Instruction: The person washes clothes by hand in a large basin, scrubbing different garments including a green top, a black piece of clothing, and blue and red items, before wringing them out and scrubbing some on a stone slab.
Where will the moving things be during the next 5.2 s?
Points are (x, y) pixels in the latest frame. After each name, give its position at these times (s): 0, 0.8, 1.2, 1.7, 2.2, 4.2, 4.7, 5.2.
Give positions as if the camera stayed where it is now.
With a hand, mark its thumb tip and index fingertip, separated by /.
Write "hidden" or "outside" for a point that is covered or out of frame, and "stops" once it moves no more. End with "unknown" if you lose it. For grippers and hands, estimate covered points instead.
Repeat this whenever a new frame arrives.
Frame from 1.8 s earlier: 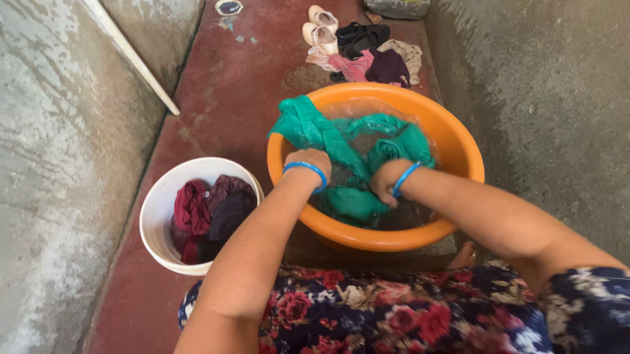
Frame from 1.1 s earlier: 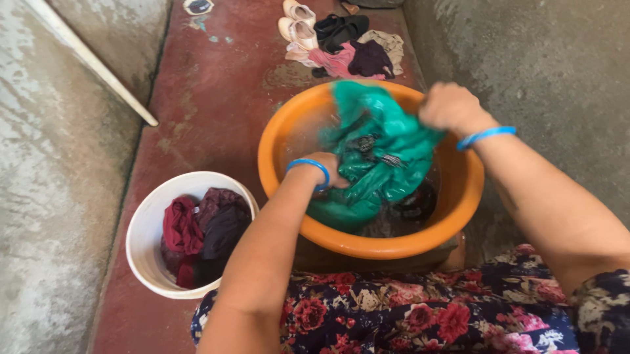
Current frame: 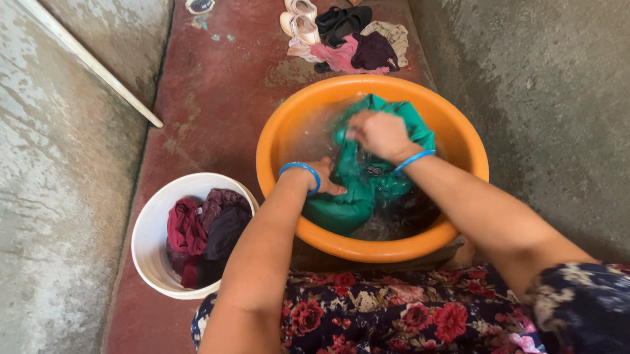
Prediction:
green top: (369, 167) (364, 141) (359, 144) (346, 159) (362, 35) (389, 50) (360, 105) (393, 72)
left hand: (343, 193)/(327, 165) (339, 160)/(339, 150) (338, 179)/(335, 177) (309, 132)/(305, 132) outside (400, 104)/(366, 80) (340, 53)/(335, 40) outside
right hand: (349, 136)/(351, 126) (388, 178)/(377, 148) (350, 185)/(350, 179) (375, 152)/(368, 148) outside unknown

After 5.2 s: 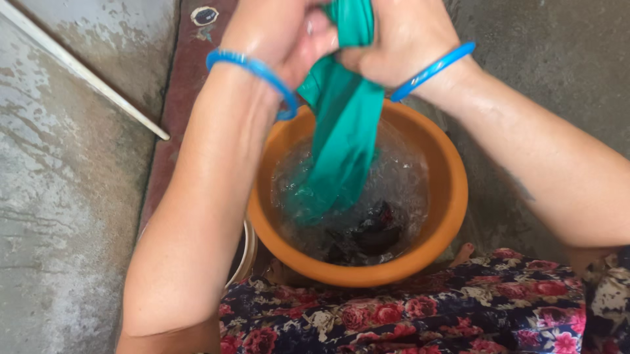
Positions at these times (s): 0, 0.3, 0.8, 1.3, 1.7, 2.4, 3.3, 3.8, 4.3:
green top: (345, 118) (335, 179) (360, 187) (350, 130) (346, 122) hidden (388, 124) (408, 102) (292, 98)
left hand: outside (333, 135)/(323, 127) (334, 183)/(322, 171) (360, 155)/(304, 78) (373, 54)/(289, 3) unknown
right hand: (342, 61)/(337, 5) (350, 146)/(325, 113) (341, 186)/(329, 170) (342, 84)/(325, 61) (310, 31)/outside (366, 105)/(324, 140) (384, 83)/(329, 87) (379, 74)/(352, 49) (361, 168)/(362, 120)

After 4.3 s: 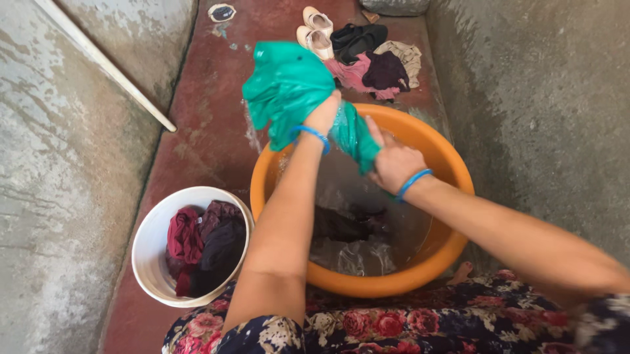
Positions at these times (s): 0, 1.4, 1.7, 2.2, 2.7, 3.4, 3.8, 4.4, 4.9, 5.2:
green top: (305, 96) (345, 81) (324, 108) (325, 93) (307, 87) (319, 79) (293, 109) (348, 112) (365, 136) (365, 143)
left hand: (338, 87)/(338, 90) (388, 111)/(391, 58) (356, 109)/(356, 111) (319, 68)/(340, 42) (262, 50)/outside (340, 98)/(357, 89) (324, 89)/(326, 77) (379, 145)/(365, 151) (383, 174)/(374, 173) (378, 180)/(374, 177)
right hand: (368, 172)/(373, 125) (391, 135)/(384, 135) (408, 94)/(428, 89) (321, 200)/(320, 199) (324, 186)/(322, 173) (383, 138)/(361, 140) (348, 127)/(369, 119) (293, 216)/(294, 219) (297, 223)/(281, 215) (296, 225)/(284, 216)

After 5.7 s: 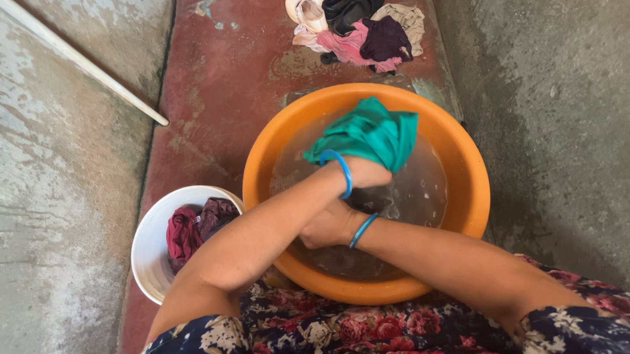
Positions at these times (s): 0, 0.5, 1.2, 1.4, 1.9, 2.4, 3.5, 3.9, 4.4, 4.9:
green top: (366, 138) (340, 116) (401, 193) (415, 193) (393, 170) (400, 188) (407, 184) (408, 190) (404, 195) (406, 196)
left hand: (380, 174)/(373, 172) (327, 49)/(340, 59) (391, 124)/(379, 97) (380, 69)/(361, 41) (345, 95)/(322, 96) (342, 111)/(334, 65) (337, 104)/(329, 60) (348, 134)/(354, 121) (346, 147)/(346, 135) (367, 153)/(364, 129)
right hand: (300, 230)/(292, 221) (441, 68)/(426, 42) (385, 135)/(337, 143) (381, 115)/(335, 129) (367, 94)/(332, 104) (309, 156)/(311, 164) (336, 130)/(321, 143) (319, 170)/(320, 178) (324, 184)/(324, 189) (332, 169)/(325, 173)

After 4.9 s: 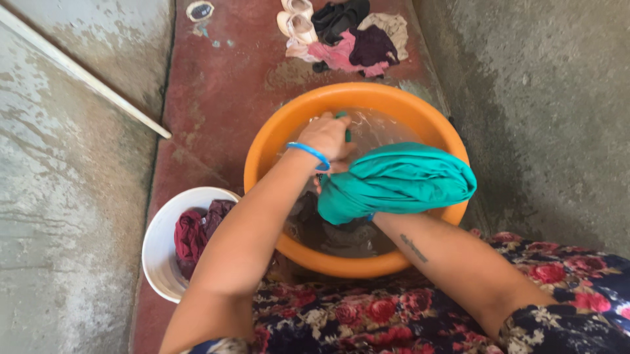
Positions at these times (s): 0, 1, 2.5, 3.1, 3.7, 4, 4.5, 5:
green top: (394, 183) (37, 248) (187, 258) stops
black underwear with red-lettered waistband: (320, 221) (320, 221) (346, 209) (340, 167) (348, 182) (346, 186) (340, 122) (344, 160)
left hand: (353, 145)/(349, 124) (119, 226)/(125, 204) (323, 192)/(324, 180) (328, 128)/(328, 122) (292, 153)/(293, 147) (297, 150)/(296, 138) (239, 86)/(247, 81) (325, 200)/(316, 188)
right hand: (323, 165)/(317, 170) (177, 220)/(176, 183) (370, 189)/(356, 179) (361, 128)/(348, 113) (364, 184)/(371, 179) (374, 197)/(366, 187) (429, 70)/(417, 56) (380, 199)/(382, 184)

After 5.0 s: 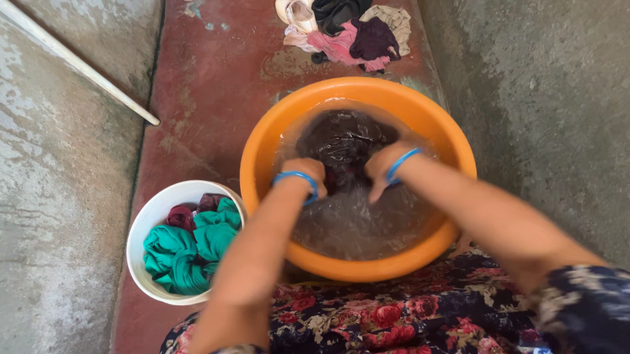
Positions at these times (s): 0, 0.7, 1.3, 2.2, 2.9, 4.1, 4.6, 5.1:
black underwear with red-lettered waistband: (345, 152) (338, 157) (340, 177) (308, 148) (346, 98) (337, 106) (327, 172) (350, 107)
left hand: (321, 192)/(313, 180) (305, 108)/(304, 110) (317, 158)/(309, 132) (324, 113)/(282, 71) (297, 98)/(319, 92) (354, 122)/(330, 82) (326, 171)/(336, 161) (354, 132)/(376, 122)
right hand: (377, 194)/(380, 178) (387, 132)/(394, 122) (351, 178)/(338, 166) (357, 144)/(362, 148) (349, 83)/(326, 81) (313, 152)/(333, 136) (339, 120)/(314, 135) (360, 67)/(332, 77)

